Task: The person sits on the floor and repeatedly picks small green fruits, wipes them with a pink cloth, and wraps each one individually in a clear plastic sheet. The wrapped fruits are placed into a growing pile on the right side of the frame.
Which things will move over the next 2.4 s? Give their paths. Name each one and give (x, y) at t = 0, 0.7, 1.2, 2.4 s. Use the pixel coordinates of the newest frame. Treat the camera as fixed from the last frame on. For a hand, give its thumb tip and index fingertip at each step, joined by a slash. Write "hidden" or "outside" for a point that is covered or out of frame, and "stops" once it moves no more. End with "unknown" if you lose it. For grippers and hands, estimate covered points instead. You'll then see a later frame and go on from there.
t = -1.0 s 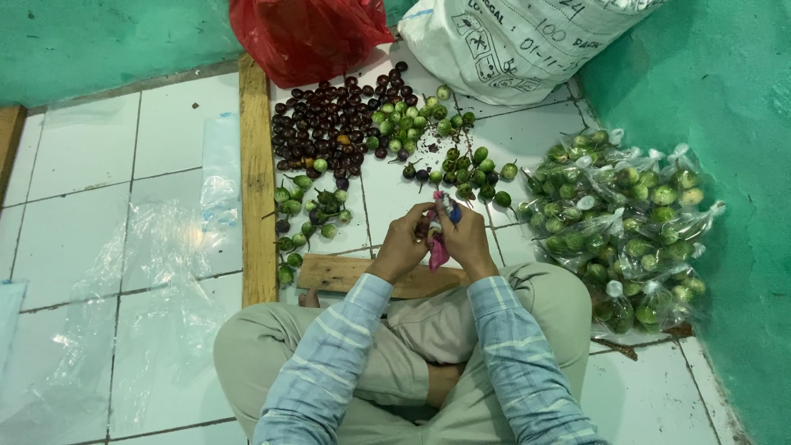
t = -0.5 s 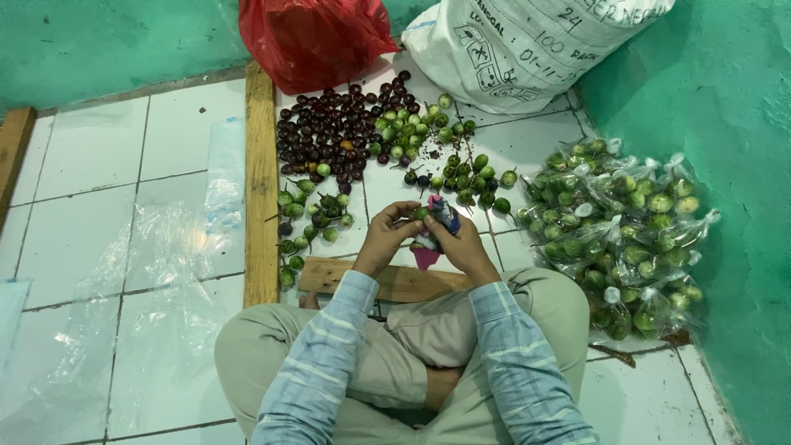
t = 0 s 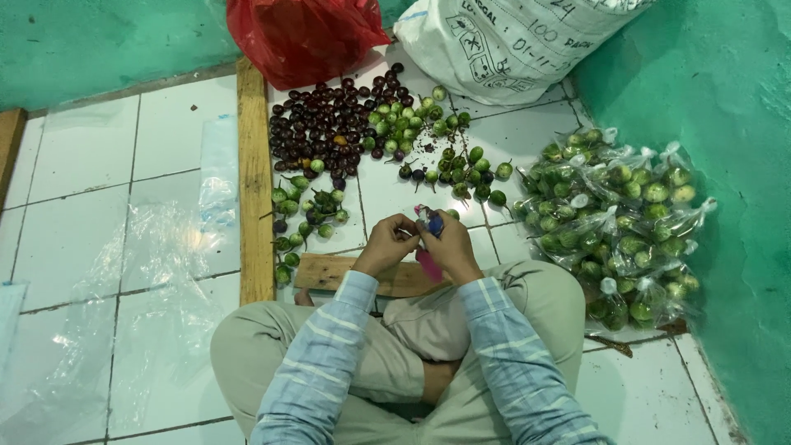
pink and blue cloth: (429, 241) (464, 220) (474, 212) (454, 214)
small green fruit with stem: (410, 228) (406, 249) hidden (420, 249)
left hand: (423, 239)/(419, 230) (413, 252)/(401, 250) (442, 240)/(450, 222) (400, 239)/(388, 226)
right hand: (420, 225)/(426, 223) (469, 197)/(471, 210) (483, 188)/(481, 203) (462, 191)/(461, 206)

